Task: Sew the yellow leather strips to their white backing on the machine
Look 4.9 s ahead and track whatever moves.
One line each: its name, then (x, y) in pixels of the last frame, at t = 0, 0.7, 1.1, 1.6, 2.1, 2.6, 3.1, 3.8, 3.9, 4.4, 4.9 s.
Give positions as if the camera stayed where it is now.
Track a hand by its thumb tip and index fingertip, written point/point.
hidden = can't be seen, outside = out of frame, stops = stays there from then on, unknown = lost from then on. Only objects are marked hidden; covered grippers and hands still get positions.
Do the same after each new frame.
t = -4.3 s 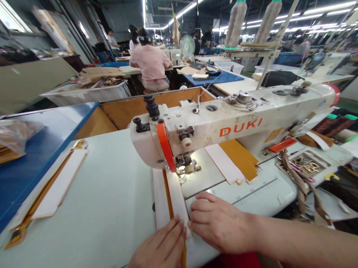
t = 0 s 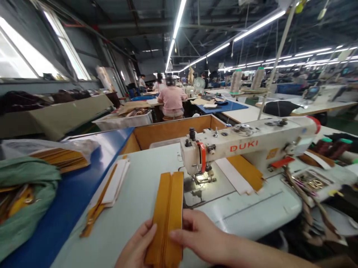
yellow leather zipper panel: (168, 218) (182, 205) (183, 206) (184, 203) (184, 201) (184, 202) (184, 201) (184, 209) (184, 209) (184, 209) (192, 222)
white-backed leather strip: (232, 175) (232, 175) (232, 175) (232, 175) (231, 168) (235, 172) (208, 230) (185, 215) (184, 215) (185, 214) (189, 229)
right hand: (170, 237)/(162, 233) (184, 210)/(182, 209) (192, 210)/(186, 192) (227, 182)/(225, 177) (238, 178)/(236, 172) (237, 174)/(236, 176) (210, 262)/(211, 261) (190, 234)/(186, 212) (190, 232)/(188, 221) (188, 212)/(188, 210) (194, 224)/(188, 208)

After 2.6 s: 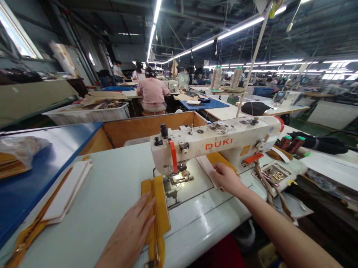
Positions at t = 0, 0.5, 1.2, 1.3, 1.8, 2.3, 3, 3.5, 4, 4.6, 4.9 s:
yellow leather zipper panel: (155, 208) (152, 208) (154, 216) (154, 216) (155, 216) (163, 229) (160, 234) (160, 229) stops
white-backed leather strip: (210, 171) (169, 245) (151, 223) (151, 223) (152, 222) (156, 239) (172, 227) (172, 220) stops
left hand: (150, 218)/(155, 201) (159, 236)/(170, 215) (145, 210)/(155, 202) (144, 210)/(155, 201) (145, 211)/(155, 200) (148, 226)/(162, 208) (158, 217)/(169, 202) (160, 217)/(168, 201) (160, 217)/(170, 198) (159, 218)/(170, 199) (158, 217)/(169, 201)
right hand: (213, 173)/(212, 174) outside (160, 244)/(157, 219) (160, 241)/(159, 229) (159, 218)/(160, 216) (165, 231)/(160, 214) (168, 248)/(163, 229) (168, 252)/(164, 231) (167, 254)/(164, 232) (167, 254)/(162, 232) (171, 251)/(166, 229)

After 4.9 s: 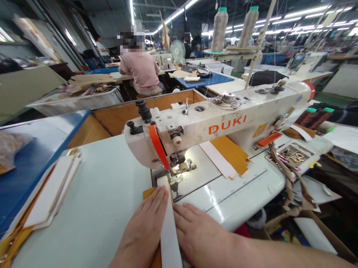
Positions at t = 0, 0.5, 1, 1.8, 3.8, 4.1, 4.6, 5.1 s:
yellow leather zipper panel: (159, 228) (160, 236) (159, 236) (168, 224) (167, 212) stops
white-backed leather strip: (169, 229) (170, 230) (168, 230) (177, 219) (179, 210) stops
left hand: (157, 214)/(169, 194) (155, 210)/(168, 194) (157, 212)/(169, 194) (167, 195)/(174, 180) outside/(193, 254) outside/(193, 253) (180, 267)/(192, 252) (178, 267)/(190, 251)
right hand: (173, 251)/(166, 227) (170, 211)/(170, 210) (167, 220)/(170, 218) (173, 200)/(178, 200) (202, 247)/(195, 241) (203, 246)/(196, 241) (199, 250)/(198, 249) (199, 251)/(200, 249)

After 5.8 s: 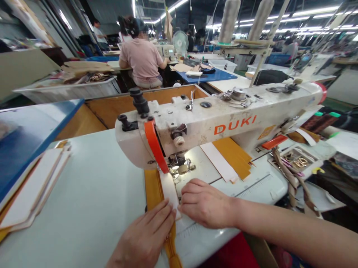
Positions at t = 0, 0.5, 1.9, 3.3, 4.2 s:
yellow leather zipper panel: (157, 192) (157, 176) outside outside (144, 240)
white-backed leather strip: (169, 190) (169, 176) outside hidden (123, 248)
left hand: (162, 227)/(176, 214) (158, 191)/(168, 181) (137, 246)/(142, 238) (112, 262)/(119, 200) (141, 166)/(140, 156)
right hand: (182, 213)/(186, 214) (174, 186)/(175, 185) (193, 223)/(187, 225) (141, 224)/(140, 202) (195, 184)/(198, 184)

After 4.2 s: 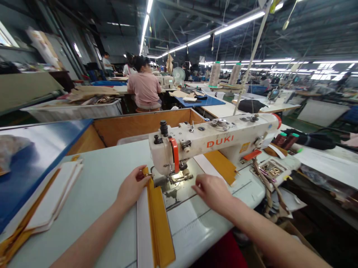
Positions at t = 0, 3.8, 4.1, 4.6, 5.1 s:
yellow leather zipper panel: (158, 226) (160, 217) stops
white-backed leather strip: (144, 229) (158, 209) stops
white-backed leather strip: (209, 168) (226, 186) (225, 186) (227, 190) (214, 193)
right hand: (194, 189)/(196, 190) (227, 193)/(225, 195) (227, 192)/(225, 195) (230, 198)/(224, 198) (214, 196)/(207, 186)

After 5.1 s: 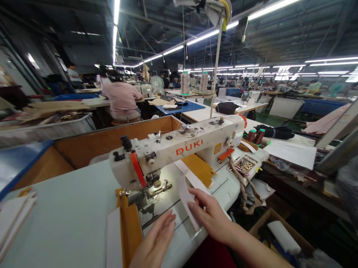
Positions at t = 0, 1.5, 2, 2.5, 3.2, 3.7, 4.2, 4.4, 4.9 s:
yellow leather zipper panel: (129, 234) (129, 234) (129, 234) (129, 234) (129, 234) (129, 234) (127, 241) (132, 250) (131, 257)
white-backed leather strip: (114, 240) (114, 240) (114, 240) (114, 240) (114, 240) (114, 240) outside outside outside
white-backed leather strip: (189, 201) hidden hidden outside outside outside outside outside outside
white-backed leather strip: hidden (201, 184) (186, 177) stops
right hand: (189, 204)/(183, 195) (207, 194)/(210, 200) (188, 180)/(193, 183) (170, 224)/(163, 215) outside outside outside/(124, 253) outside/(131, 253) (133, 252)/(132, 246)

